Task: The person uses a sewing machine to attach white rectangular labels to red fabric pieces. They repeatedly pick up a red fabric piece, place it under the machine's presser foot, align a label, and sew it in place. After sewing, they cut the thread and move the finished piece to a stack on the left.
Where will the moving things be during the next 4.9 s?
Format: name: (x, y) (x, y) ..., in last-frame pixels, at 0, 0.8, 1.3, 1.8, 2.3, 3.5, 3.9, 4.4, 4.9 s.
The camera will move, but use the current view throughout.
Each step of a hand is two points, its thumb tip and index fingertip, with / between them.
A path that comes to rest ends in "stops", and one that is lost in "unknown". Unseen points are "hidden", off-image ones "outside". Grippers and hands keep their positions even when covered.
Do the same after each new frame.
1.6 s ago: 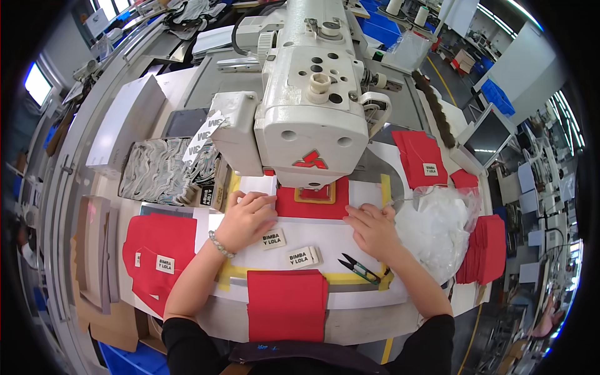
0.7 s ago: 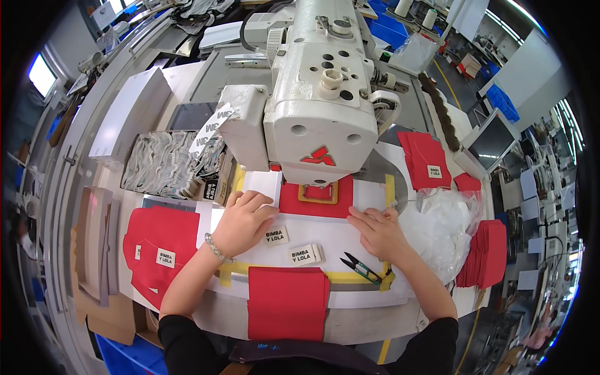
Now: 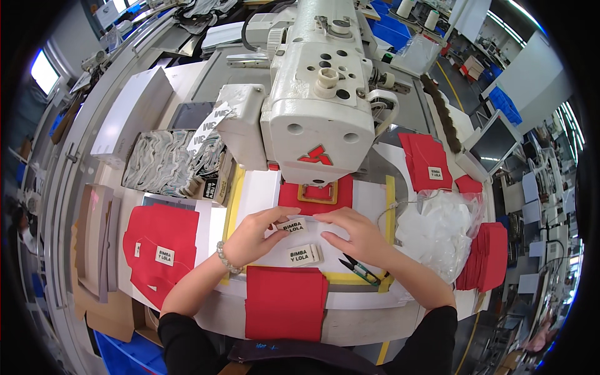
white BIMBA Y LOLA label: (292, 227) (318, 194) stops
left hand: (284, 234)/(298, 210) (300, 228)/(309, 200) (307, 232)/(310, 196) (309, 233)/(314, 200) (316, 234)/(321, 201) (301, 223)/(300, 188) (303, 222)/(300, 185) (304, 221)/(293, 183) (306, 221)/(294, 184)
right hand: (325, 237)/(319, 220) (328, 195)/(324, 191) (327, 192)/(325, 188) (325, 194)/(325, 187) (337, 215)/(331, 203) (322, 218)/(313, 196) (320, 217)/(313, 195) (329, 216)/(319, 197) (329, 217)/(318, 197)

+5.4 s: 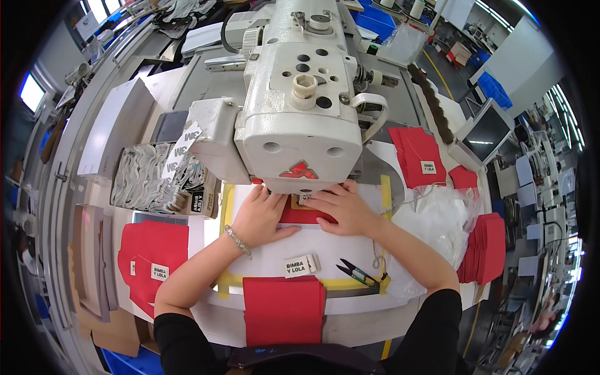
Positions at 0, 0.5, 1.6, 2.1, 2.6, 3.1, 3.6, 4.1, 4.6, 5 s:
red fabric piece: (302, 211) (297, 201) (289, 206) (290, 209) (295, 210) (296, 211) (292, 209) (290, 211) (288, 209) (290, 198)
white BIMBA Y LOLA label: (306, 199) (299, 192) (292, 194) (291, 197) (298, 199) stops
left hand: (295, 229)/(284, 190) (292, 217)/(282, 180) (282, 225)/(267, 191) (277, 218)/(283, 201) (279, 212)/(292, 202) (279, 211)/(293, 201) (279, 209)/(286, 201) (282, 209)/(293, 201) (277, 210)/(287, 201) (267, 198)/(271, 193)
right hand: (321, 220)/(307, 203) (320, 210)/(307, 193) (317, 216)/(304, 206) (313, 220)/(302, 210) (312, 219)/(308, 205) (313, 218)/(308, 207) (312, 218)/(308, 208) (311, 219)/(307, 209) (309, 218)/(308, 211) (314, 204)/(314, 201)

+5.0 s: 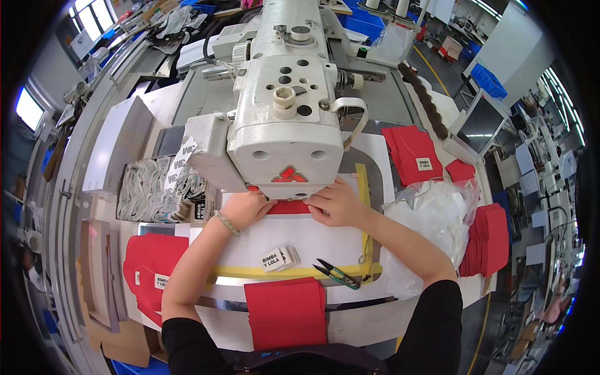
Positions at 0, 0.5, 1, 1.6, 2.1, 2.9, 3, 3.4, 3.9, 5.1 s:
red fabric piece: (289, 204) (288, 206) (303, 207) (307, 205) (307, 204) (276, 242) (257, 242) (237, 250) (235, 253) (208, 240)
white BIMBA Y LOLA label: (295, 201) (300, 200) (305, 200) (305, 200) (305, 199) (279, 257) (260, 255) (243, 263) (241, 266) hidden
black and green thread snips: (337, 275) (337, 275) (337, 275) (337, 275) (337, 275) (351, 280) (354, 283) (361, 279) (291, 232) (355, 235)
left hand: (267, 206)/(272, 201) (272, 207)/(276, 202) (273, 222)/(275, 200) (274, 222)/(280, 212) (283, 222)/(282, 219) (259, 288)/(264, 279) (248, 291)/(252, 281) (234, 300)/(237, 290) (228, 302)/(232, 292) (168, 245)/(177, 244)
right hand: (313, 209)/(312, 206) (313, 213)/(313, 210) (331, 223)/(328, 218) (340, 220)/(336, 217) (339, 213)/(337, 211) (339, 277)/(344, 267) (347, 280)/(357, 264) (356, 278)/(363, 272) (297, 236)/(291, 225) (354, 236)/(355, 219)

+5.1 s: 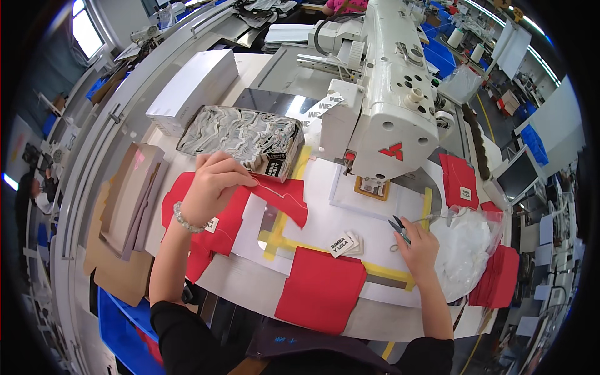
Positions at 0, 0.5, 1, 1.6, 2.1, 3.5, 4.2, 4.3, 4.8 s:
red fabric piece: (272, 195) (211, 211) stops
black and green thread snips: (401, 231) (405, 249) (382, 279) stops
thin white backing piece: hidden hidden hidden (449, 249) (430, 269) (365, 196) (366, 192) stops
left hand: (236, 186)/(248, 186) (171, 232)/(181, 228) (241, 233)/(251, 227) (281, 242)/(295, 235) (316, 253)/(324, 243) (348, 230)/(360, 203) (361, 228)/(371, 205) (361, 233)/(372, 208) (359, 242)/(369, 209)
right hand: (396, 234)/(403, 219) (401, 254)/(408, 239) (410, 279)/(414, 270) (436, 258)/(437, 258) (418, 272)/(423, 270) (373, 225)/(376, 208) (373, 224)/(377, 205) stops

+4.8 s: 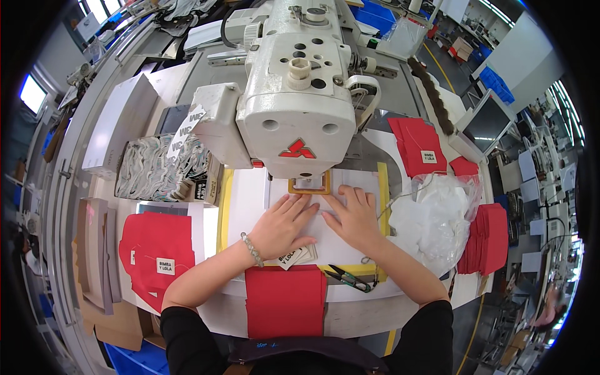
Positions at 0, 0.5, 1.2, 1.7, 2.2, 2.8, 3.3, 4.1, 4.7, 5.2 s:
red fabric piece: (286, 301) (286, 301) (286, 301) (286, 301) (288, 302) (293, 311) (378, 221) (382, 214) (358, 220) (337, 192)
left hand: (315, 242)/(317, 204) (314, 245)/(319, 209) (329, 224)/(325, 186) (314, 231)/(323, 212) (297, 290)/(303, 285) (292, 312)/(300, 310) (340, 238)/(345, 221) (335, 227)/(348, 221) (307, 234)/(314, 227) (290, 214)/(296, 207)
right hand: (327, 217)/(326, 194) (327, 216)/(326, 195) (326, 217)/(326, 196) (340, 232)/(339, 210) (348, 280)/(346, 269) (322, 334)/(314, 342) (386, 236)/(407, 200) (381, 250)/(404, 207) (364, 257)/(384, 215) (358, 216)/(377, 174)

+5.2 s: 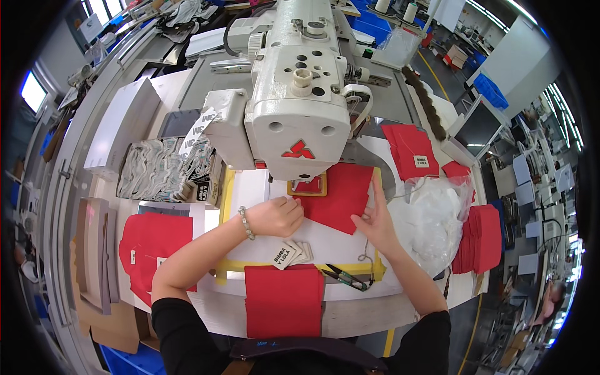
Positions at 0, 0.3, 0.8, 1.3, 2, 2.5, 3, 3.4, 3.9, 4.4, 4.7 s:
red fabric piece: (333, 195) (309, 192) (307, 192) (306, 195) stops
left hand: (288, 216)/(294, 210) (275, 211)/(278, 205) (270, 216)/(269, 204) (271, 219)/(268, 212) (271, 218)/(270, 209) (267, 216)/(272, 210) (266, 216)/(271, 209) (265, 219)/(269, 208) (266, 218)/(274, 205) (267, 220)/(274, 207) (287, 265)/(284, 238)
right hand: (353, 218)/(371, 178) (338, 222)/(330, 202) (335, 217)/(330, 204) (339, 215)/(336, 203) (341, 226)/(339, 212) (348, 207)/(340, 192) (351, 206)/(340, 193) (351, 219)/(343, 211) (345, 223)/(338, 211) stops

